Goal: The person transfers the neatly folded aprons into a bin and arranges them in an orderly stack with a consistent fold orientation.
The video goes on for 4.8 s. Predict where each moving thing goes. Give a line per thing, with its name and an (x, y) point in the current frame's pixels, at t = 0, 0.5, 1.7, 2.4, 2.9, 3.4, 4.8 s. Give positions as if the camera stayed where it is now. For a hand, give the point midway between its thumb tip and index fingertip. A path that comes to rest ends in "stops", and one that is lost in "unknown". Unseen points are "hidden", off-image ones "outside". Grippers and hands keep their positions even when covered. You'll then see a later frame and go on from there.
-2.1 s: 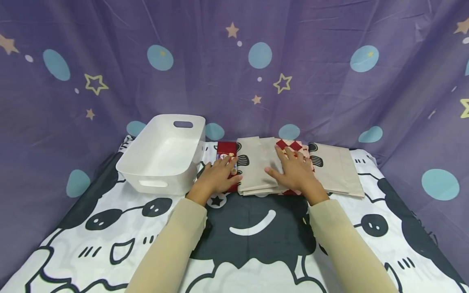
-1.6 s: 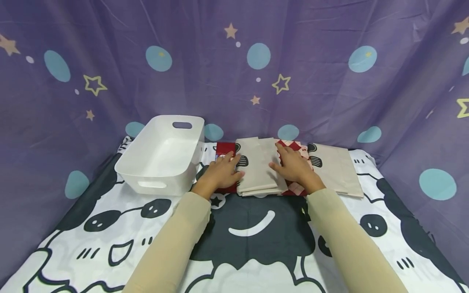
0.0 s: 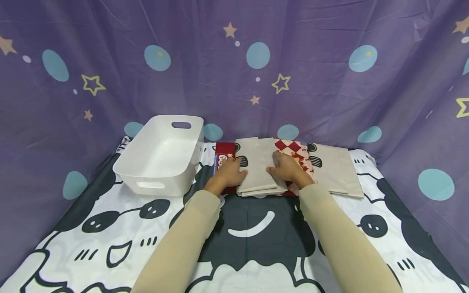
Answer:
beige folded apron with utensil print: (259, 165) (260, 165) (260, 164) (259, 158) (258, 150) (255, 144) (229, 136)
left hand: (239, 164) (236, 163) (237, 162) (235, 156) (234, 148) (230, 141) (202, 131)
right hand: (265, 161) (267, 161) (269, 161) (267, 154) (267, 147) (265, 140) (241, 133)

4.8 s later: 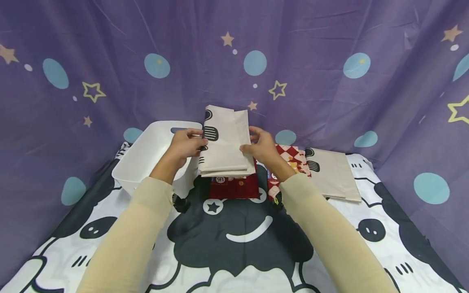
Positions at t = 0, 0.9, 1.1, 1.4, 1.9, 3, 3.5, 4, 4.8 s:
beige folded apron with utensil print: (226, 141) (196, 141) (190, 141) (185, 141) (175, 142) (155, 141) (160, 162) stops
left hand: (201, 136) (175, 137) (171, 136) (165, 136) (157, 137) (143, 135) (143, 137) (148, 140) (157, 140)
right hand: (239, 137) (215, 138) (212, 137) (208, 137) (199, 140) (182, 146) (183, 145) (187, 144) (211, 143)

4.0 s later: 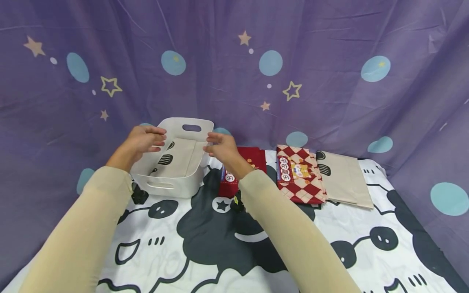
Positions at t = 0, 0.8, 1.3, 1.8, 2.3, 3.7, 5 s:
red folded apron with cartoon print: (250, 162) (250, 162) (250, 162) (250, 162) (250, 162) (246, 171) (249, 162)
left hand: (161, 136) (171, 137) (182, 135) (202, 135) (219, 140) (221, 165) (235, 152)
right hand: (200, 141) (223, 142) (238, 146) (249, 149) (254, 152) (257, 165) (254, 166)

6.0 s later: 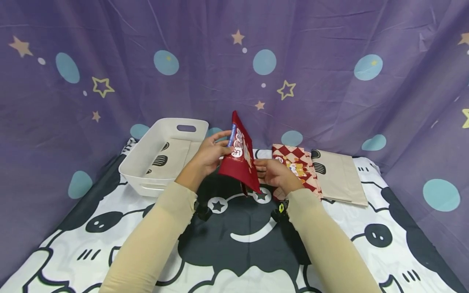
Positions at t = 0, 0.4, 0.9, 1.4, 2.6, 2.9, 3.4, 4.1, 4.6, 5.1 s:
red folded apron with cartoon print: (241, 154) (239, 153) (239, 150) (240, 150) (232, 135) (227, 134) (212, 133) (196, 134) (186, 135) (173, 139)
left hand: (229, 140) (229, 138) (223, 137) (217, 141) (204, 136) (198, 134) (184, 132) (167, 133) (157, 134) (147, 136)
right hand: (248, 162) (242, 161) (249, 157) (254, 149) (249, 129) (244, 126) (231, 125) (213, 128) (203, 131) (191, 139)

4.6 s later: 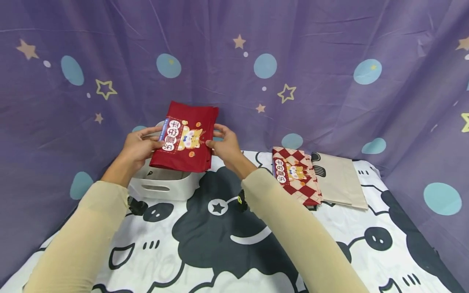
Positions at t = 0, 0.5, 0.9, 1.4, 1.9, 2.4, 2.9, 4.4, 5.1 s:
red folded apron with cartoon print: (187, 137) (175, 141) (171, 143) (172, 152) (176, 163) stops
left hand: (158, 135) (149, 137) (146, 138) (147, 141) (153, 144) (161, 145) (171, 146) (202, 145) (216, 148)
right hand: (204, 133) (192, 141) (189, 143) (193, 145) (199, 144) (209, 142) (224, 142) (281, 152) (298, 155)

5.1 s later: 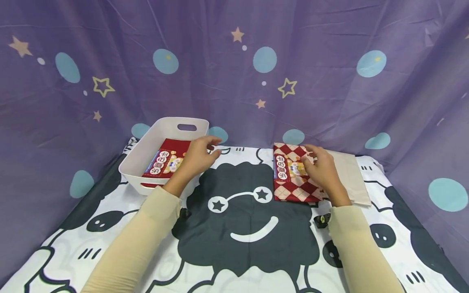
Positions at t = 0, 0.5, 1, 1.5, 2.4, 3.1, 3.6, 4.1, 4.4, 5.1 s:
left hand: (215, 145) (229, 149) (239, 156) (248, 161) (272, 173) (276, 176) (275, 175) (275, 172) (275, 170) (273, 167)
right hand: (299, 152) (308, 151) (311, 155) (310, 162) (310, 170) (308, 171) (309, 171) (308, 169) (308, 167) (308, 161)

